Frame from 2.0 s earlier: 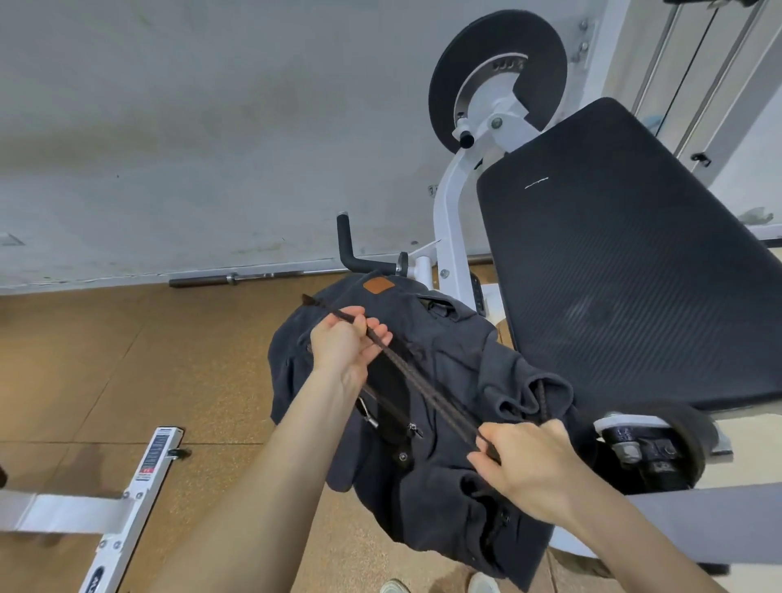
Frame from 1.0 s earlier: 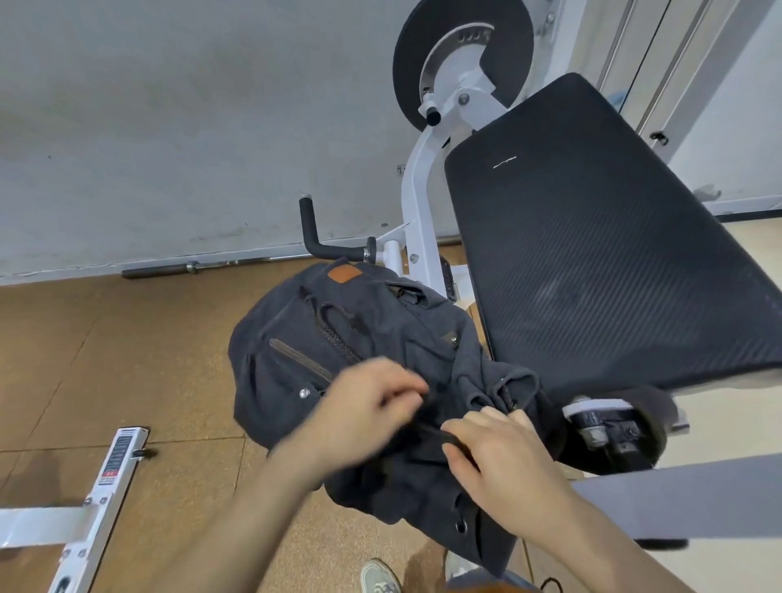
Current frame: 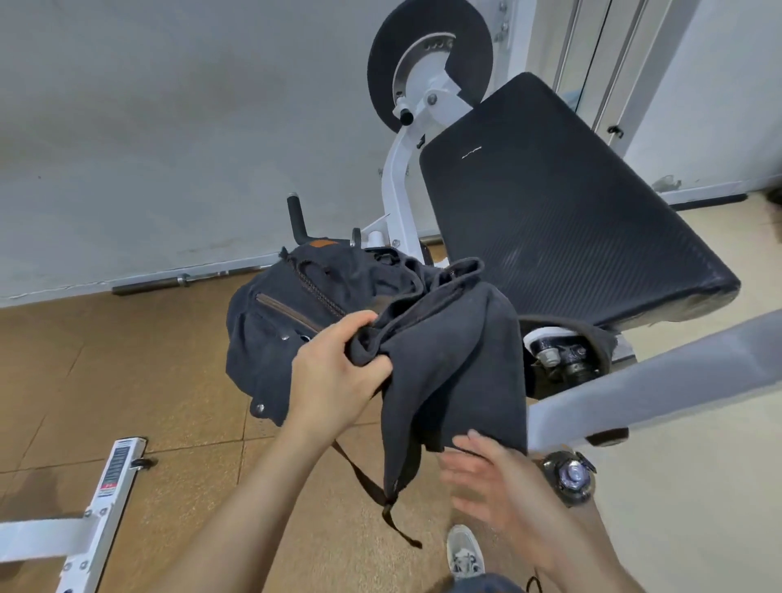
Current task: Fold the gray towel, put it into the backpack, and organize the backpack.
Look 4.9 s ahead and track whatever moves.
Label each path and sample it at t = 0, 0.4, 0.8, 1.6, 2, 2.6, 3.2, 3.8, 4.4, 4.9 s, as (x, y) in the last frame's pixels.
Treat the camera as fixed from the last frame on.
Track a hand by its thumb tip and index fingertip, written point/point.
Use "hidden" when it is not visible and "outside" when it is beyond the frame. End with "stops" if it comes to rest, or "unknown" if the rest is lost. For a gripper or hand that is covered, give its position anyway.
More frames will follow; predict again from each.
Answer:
dark gray canvas backpack: (373, 342) (369, 341) (371, 363) (386, 373) (375, 359) (378, 348) (383, 354) (370, 340) (367, 335) (373, 339)
left hand: (382, 352)/(376, 313) (378, 327)/(376, 291) (393, 376)/(387, 357) (440, 476)/(444, 431) (446, 374)/(452, 347) (345, 414)/(327, 430) (436, 302)/(439, 297) (430, 276)/(430, 271) (427, 288)/(429, 281) (422, 298)/(422, 293)
right hand: (456, 437)/(446, 444) (435, 427)/(434, 425) (479, 446)/(473, 467) (570, 307)/(570, 335) (513, 271)/(509, 237) (431, 308)/(435, 315) (432, 311)/(434, 321) (430, 289)/(429, 284) (434, 284)/(422, 277) (427, 300)/(423, 302)

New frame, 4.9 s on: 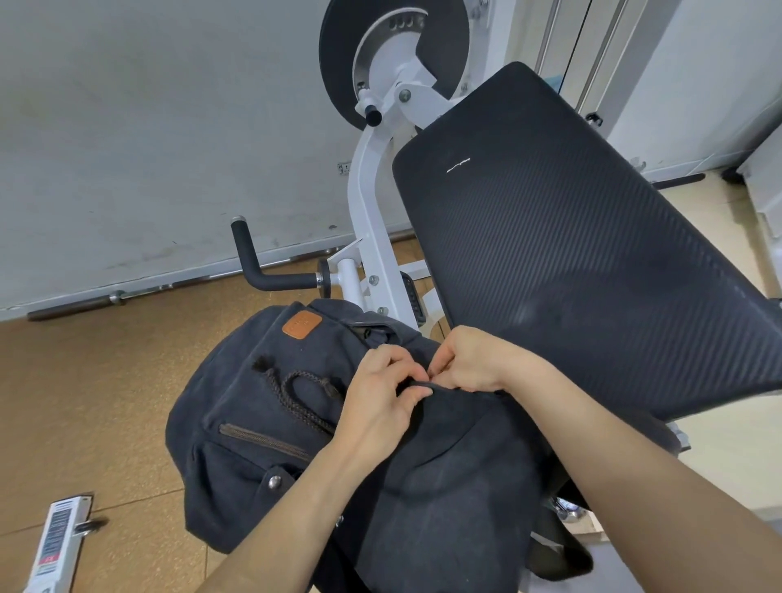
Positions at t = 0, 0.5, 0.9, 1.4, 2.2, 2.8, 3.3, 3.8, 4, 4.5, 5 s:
dark gray canvas backpack: (367, 452) (372, 450) (373, 453) (373, 452) (379, 458) (386, 473) (383, 477) (381, 508) (375, 504) (380, 496) (385, 477)
left hand: (425, 385)/(425, 381) (431, 378)/(427, 372) (423, 376)/(430, 356) (431, 372)/(426, 352) (371, 541)/(362, 529) (369, 516)/(365, 545) (376, 516)/(364, 532) (341, 537)/(337, 525) (331, 541)/(326, 546) (341, 534)/(324, 542) (240, 471)/(189, 461)
right hand: (431, 386)/(427, 390) (441, 373)/(435, 380) (439, 370)/(434, 379) (430, 367)/(429, 374) (361, 508)/(313, 489) (403, 549)/(412, 539) (399, 569)/(390, 550) (347, 540)/(334, 546) (339, 536)/(331, 536) (384, 497)/(338, 514) (388, 537)/(359, 454)

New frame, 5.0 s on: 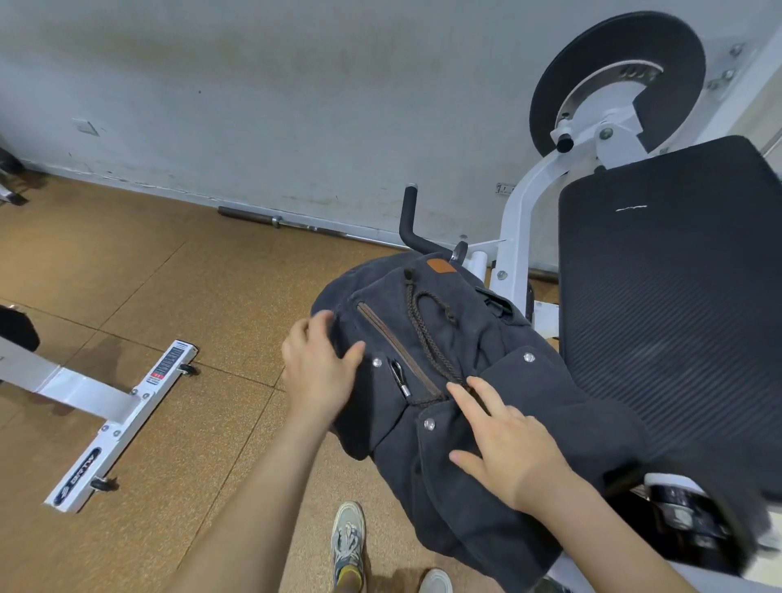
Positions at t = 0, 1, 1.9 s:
dark gray canvas backpack: (462, 403) (432, 516) (466, 443)
left hand: (361, 341)/(333, 317) outside (470, 460)/(460, 412)
right hand: (446, 445)/(451, 375) (493, 429)/(500, 379) (485, 380)/(512, 350)

